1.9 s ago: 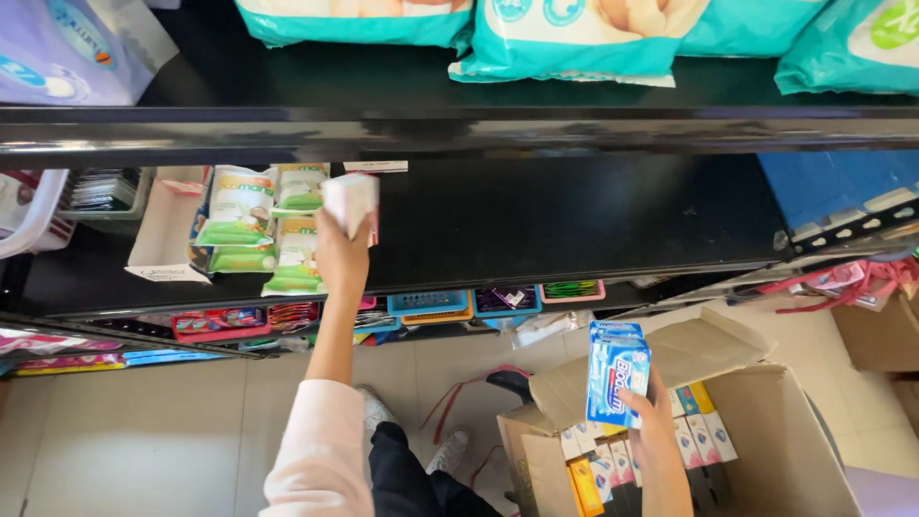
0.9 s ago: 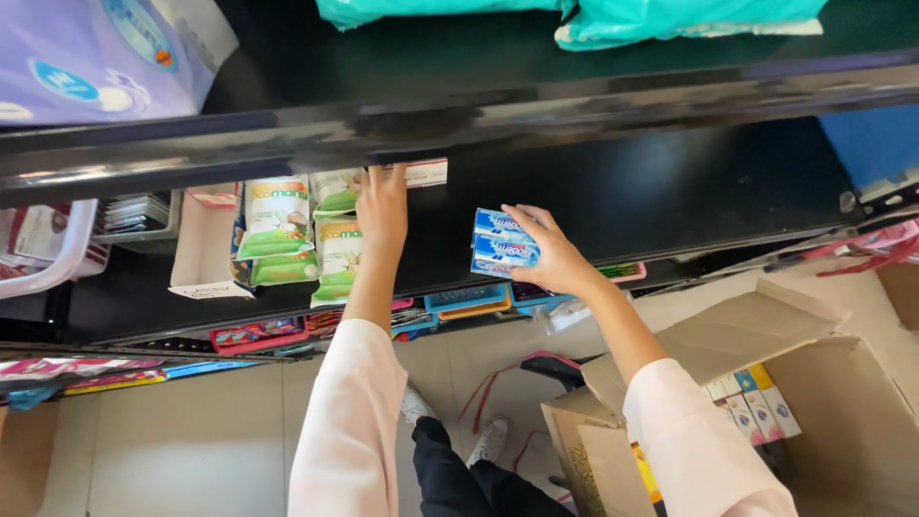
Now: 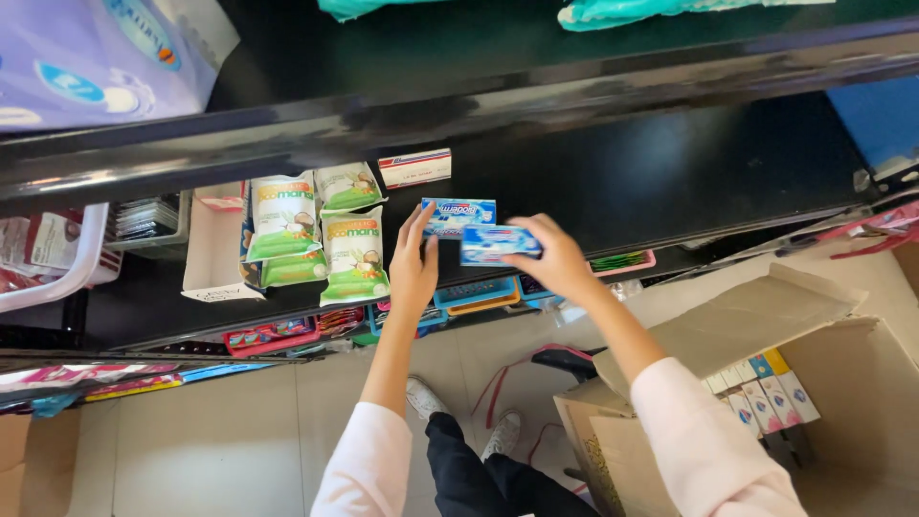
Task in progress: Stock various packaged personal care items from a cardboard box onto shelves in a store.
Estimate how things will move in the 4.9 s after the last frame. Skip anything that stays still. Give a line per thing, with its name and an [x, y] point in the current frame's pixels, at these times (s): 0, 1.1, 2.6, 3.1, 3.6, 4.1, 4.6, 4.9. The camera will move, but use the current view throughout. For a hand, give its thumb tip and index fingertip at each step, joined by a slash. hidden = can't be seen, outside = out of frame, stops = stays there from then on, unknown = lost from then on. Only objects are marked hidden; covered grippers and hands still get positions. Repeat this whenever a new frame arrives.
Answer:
blue Bioderm soap boxes: [478, 233] [433, 208] [415, 208] stops
stack of yellow soap boxes: hidden hidden [597, 487] [597, 487] [609, 482] [611, 483] [614, 486] [619, 485]
left hand: [435, 236]/[432, 205] [421, 238]/[392, 209] [569, 349]/[570, 328] [658, 396]/[657, 375] stops
right hand: [506, 262]/[513, 219] [443, 233]/[466, 189] [671, 415]/[659, 403] [637, 499]/[649, 479] [611, 503]/[609, 460] [605, 485]/[594, 460] [603, 481]/[591, 460] [610, 488]/[592, 463]

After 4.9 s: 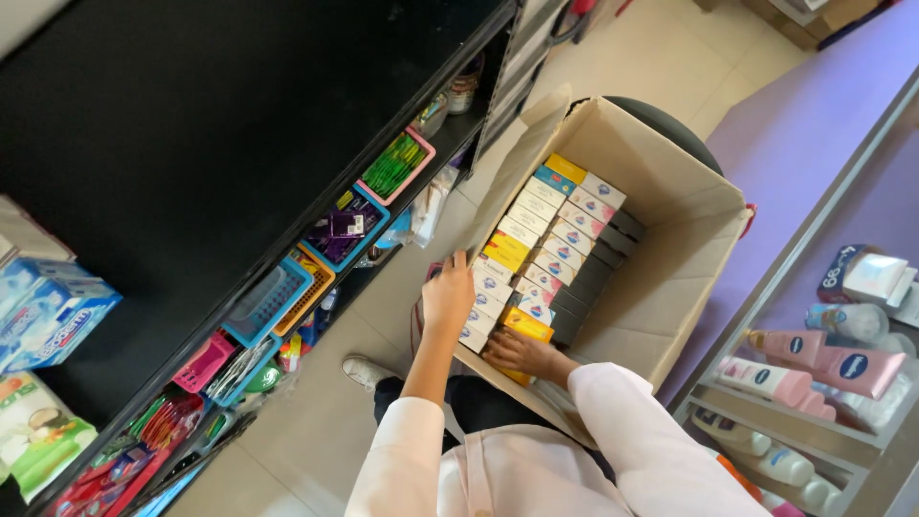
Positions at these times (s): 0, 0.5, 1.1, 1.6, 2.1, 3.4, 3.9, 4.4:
stack of yellow soap boxes: [518, 348] [516, 345] [480, 269] [261, 399] [162, 418] [77, 370] [84, 366] [72, 371]
left hand: [470, 271]/[460, 256] [470, 271]/[459, 256] [412, 275]/[417, 254] [285, 414]/[279, 359] [193, 473]/[192, 432] [127, 398]/[39, 435] [133, 391]/[63, 398] [305, 371]/[266, 359]
right hand: [509, 358]/[482, 351] [511, 355]/[485, 341] [490, 322]/[501, 230] [273, 463]/[200, 376] [147, 392]/[117, 346] [155, 365]/[100, 337] [161, 357]/[126, 325] [373, 311]/[367, 293]

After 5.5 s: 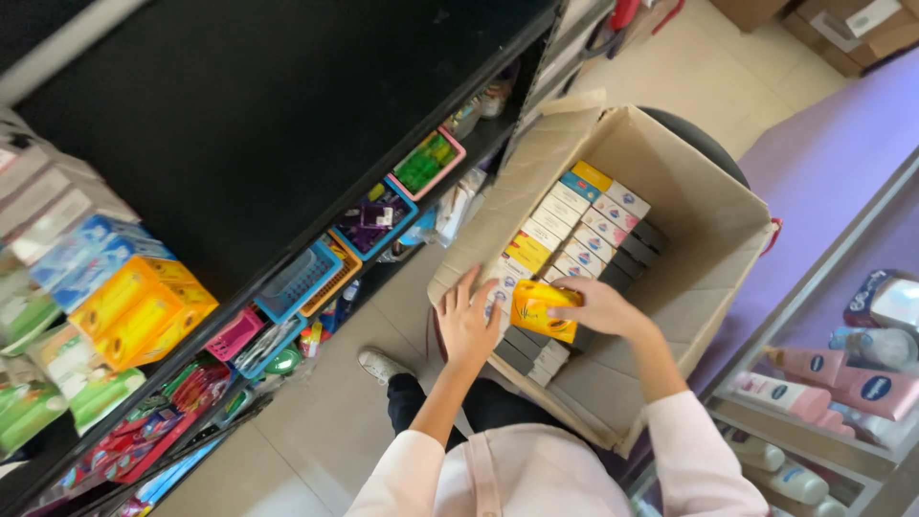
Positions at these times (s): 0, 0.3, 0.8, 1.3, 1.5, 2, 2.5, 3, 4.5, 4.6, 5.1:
pair of yellow soap boxes: [546, 310] [469, 304] [45, 278] hidden hidden hidden hidden [19, 174] hidden hidden hidden
left hand: [493, 307]/[493, 282] [459, 313]/[432, 274] [79, 300]/[6, 292] [51, 232]/[34, 225] [76, 221]/[66, 216] [99, 213]/[96, 205] [82, 257]/[65, 245] [437, 308]/[444, 295] [482, 297]/[491, 280] [489, 281]/[499, 252] [481, 278]/[489, 261]
right hand: [550, 316]/[552, 288] [492, 299]/[481, 269] [292, 279]/[284, 253] [49, 195]/[63, 199] [57, 183]/[64, 178] [75, 179]/[86, 175] [196, 251]/[186, 245] [541, 322]/[555, 300] [522, 326]/[534, 277] [522, 329]/[531, 277] [529, 322]/[526, 282]

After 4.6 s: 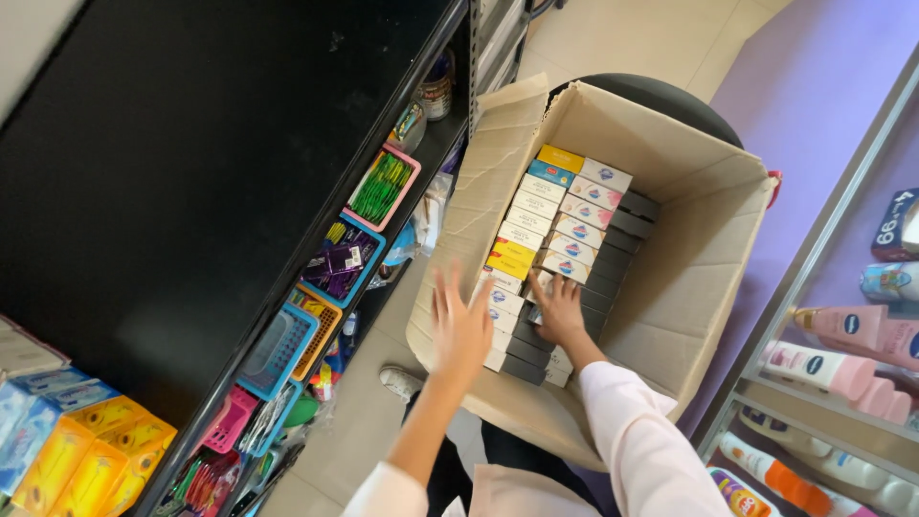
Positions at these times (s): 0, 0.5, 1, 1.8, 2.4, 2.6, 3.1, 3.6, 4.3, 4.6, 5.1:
blue and pink Safeguard soap boxes: [543, 296] [543, 296] [415, 131] [370, 9] stops
white and tan Safeguard soap box: [566, 266] [566, 266] [566, 266] [566, 266] [557, 256] [553, 266] [371, 176] [276, 140] stops
white and tan Safeguard soap box: [573, 248] [573, 248] [573, 248] [573, 248] [566, 248] [562, 250] [380, 136] [279, 95] stops
tan and pink Safeguard soap boxes: [583, 221] [583, 221] [583, 221] [583, 221] [583, 221] [583, 221] [583, 221] [583, 221] [565, 223] [570, 229] [444, 31]
left hand: [484, 315]/[488, 281] [477, 304]/[481, 283] [480, 306]/[484, 284] [476, 309]/[478, 286] [471, 304]/[478, 285] [472, 305]/[477, 287] [472, 307]/[476, 287] [468, 303]/[472, 285] [463, 302]/[468, 282] [466, 300]/[469, 282] [471, 308]/[474, 286]
right hand: [537, 329]/[534, 272] [543, 324]/[529, 281] [436, 202]/[390, 122] [564, 195]/[568, 181] [561, 287]/[575, 245] [560, 281]/[578, 246] [392, 207]/[399, 118] [514, 169]/[522, 129] [561, 245]/[581, 204] [557, 254]/[589, 221] [423, 96]/[476, 20]

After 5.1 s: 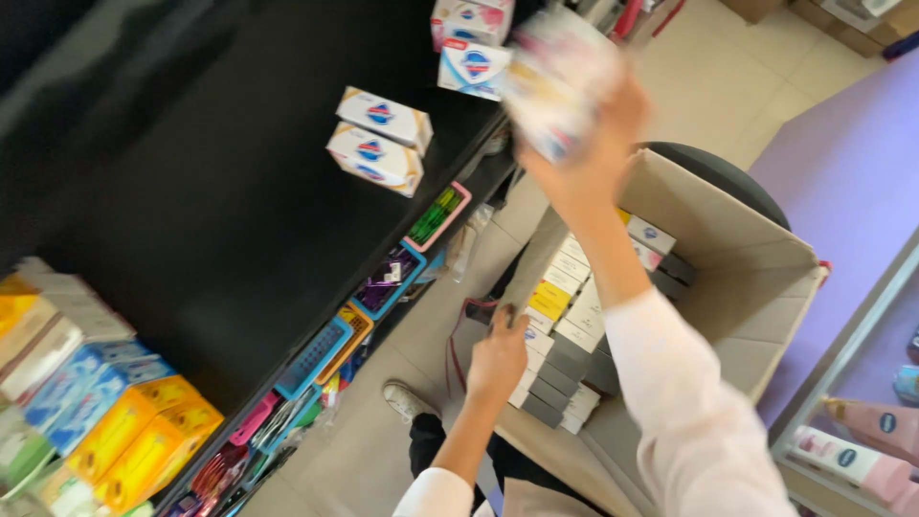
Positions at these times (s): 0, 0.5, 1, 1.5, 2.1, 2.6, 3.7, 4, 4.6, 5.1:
white and tan Safeguard soap box: [373, 158] [373, 158] [373, 158] [373, 158] [373, 158] [373, 158] [373, 158] [373, 158] [373, 158] [281, 248]
white and tan Safeguard soap box: [385, 118] [385, 118] [385, 118] [385, 118] [385, 118] [385, 118] [385, 118] [385, 118] [385, 118] [278, 207]
tan and pink Safeguard soap boxes: [557, 83] [391, 87] [327, 165] stops
pink and white Safeguard soap boxes: [646, 244] [646, 244] [646, 244] [636, 233] [648, 248] [520, 84] [375, 117] stops
left hand: [518, 342]/[524, 320] [518, 340]/[524, 318] [515, 337]/[520, 317] [512, 327]/[518, 310] [513, 335]/[518, 314] [518, 340]/[525, 316] [510, 339]/[517, 314] [507, 341]/[514, 317] [371, 338]/[380, 327] [265, 207]/[257, 178]
right hand: [522, 138]/[593, 79] [383, 117]/[408, 48] [570, 154]/[558, 147] [626, 264]/[652, 224] [626, 252]/[673, 251] [511, 131]/[582, 70] [634, 253]/[628, 250] [598, 316]/[598, 311] [347, 273]/[342, 242] [291, 274]/[272, 239]

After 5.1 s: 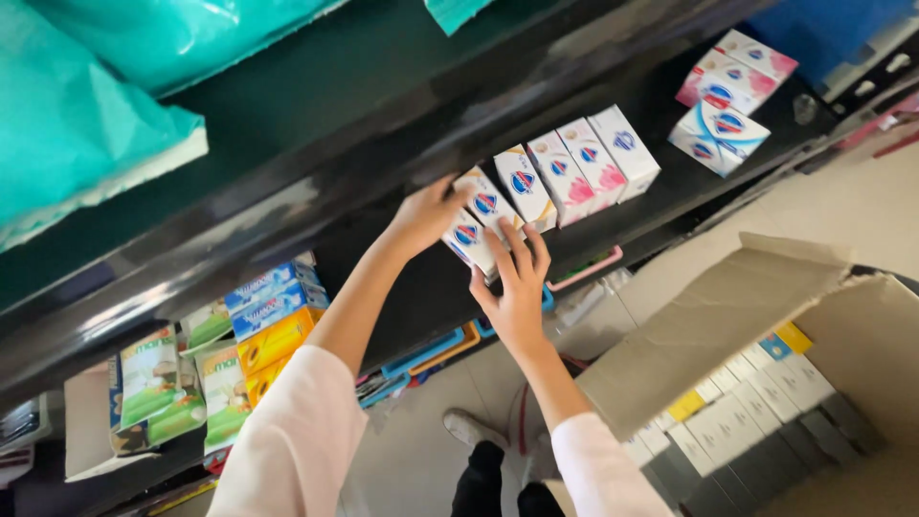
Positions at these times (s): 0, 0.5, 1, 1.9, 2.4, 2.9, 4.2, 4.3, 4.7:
white and tan Safeguard soap box: [470, 240] [465, 232] [448, 237] [453, 227] [454, 225] [454, 215] [318, 150] [319, 156] [341, 165]
white and tan Safeguard soap box: [488, 203] [461, 193] hidden hidden hidden [379, 135] [379, 135] [379, 135] hidden
left hand: [470, 197]/[469, 168] [443, 212]/[418, 173] [381, 195]/[366, 160] [344, 146]/[331, 112] [334, 138]/[317, 105] [429, 181]/[431, 148] [306, 156]/[297, 123] [304, 158]/[295, 123] [334, 137]/[314, 111]
right hand: [475, 268]/[486, 231] [477, 250]/[506, 213] [467, 255]/[489, 210] [472, 246]/[496, 203] [474, 244]/[498, 203] [480, 235]/[500, 205] [488, 234]/[497, 217] stops

